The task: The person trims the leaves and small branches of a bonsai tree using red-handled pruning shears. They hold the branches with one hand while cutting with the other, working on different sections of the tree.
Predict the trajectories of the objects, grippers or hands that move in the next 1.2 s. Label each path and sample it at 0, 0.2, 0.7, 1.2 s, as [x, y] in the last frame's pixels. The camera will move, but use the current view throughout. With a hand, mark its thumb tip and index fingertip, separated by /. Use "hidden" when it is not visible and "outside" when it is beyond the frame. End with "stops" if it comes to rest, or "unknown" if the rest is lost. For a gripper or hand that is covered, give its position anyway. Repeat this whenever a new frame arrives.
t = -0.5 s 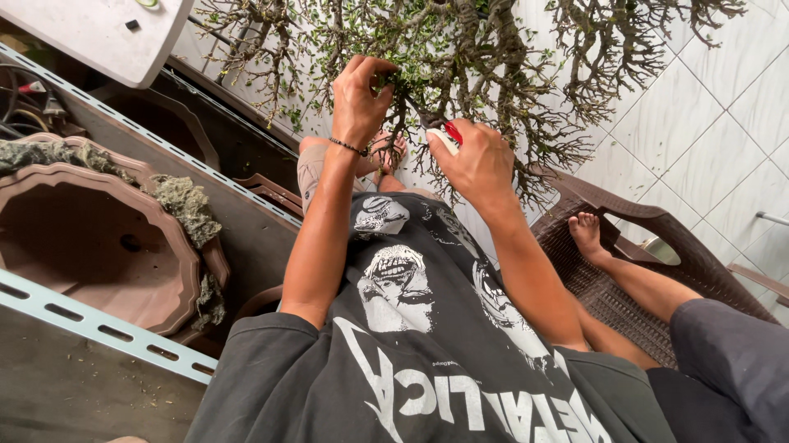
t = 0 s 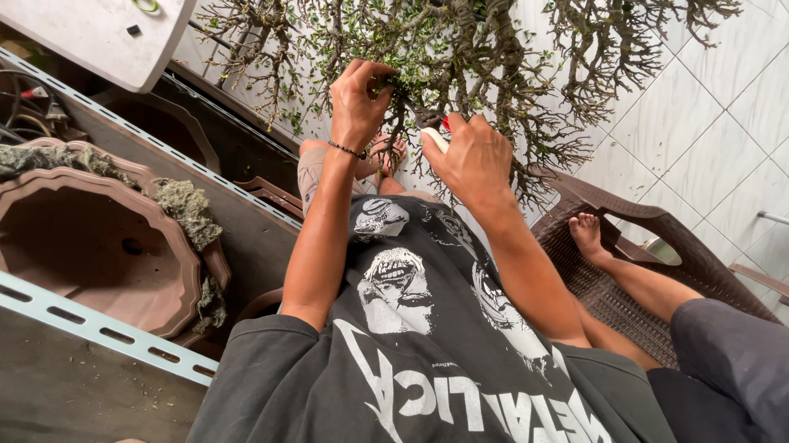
red and white pruning shears: [438, 132] [435, 128] [446, 132] [472, 162]
left hand: [388, 85]/[391, 72] [389, 86]/[391, 71] [383, 85]/[391, 61] [388, 90]/[396, 52]
right hand: [425, 134]/[449, 124] [421, 131]/[450, 130] [428, 134]/[455, 123] [452, 156]/[470, 168]

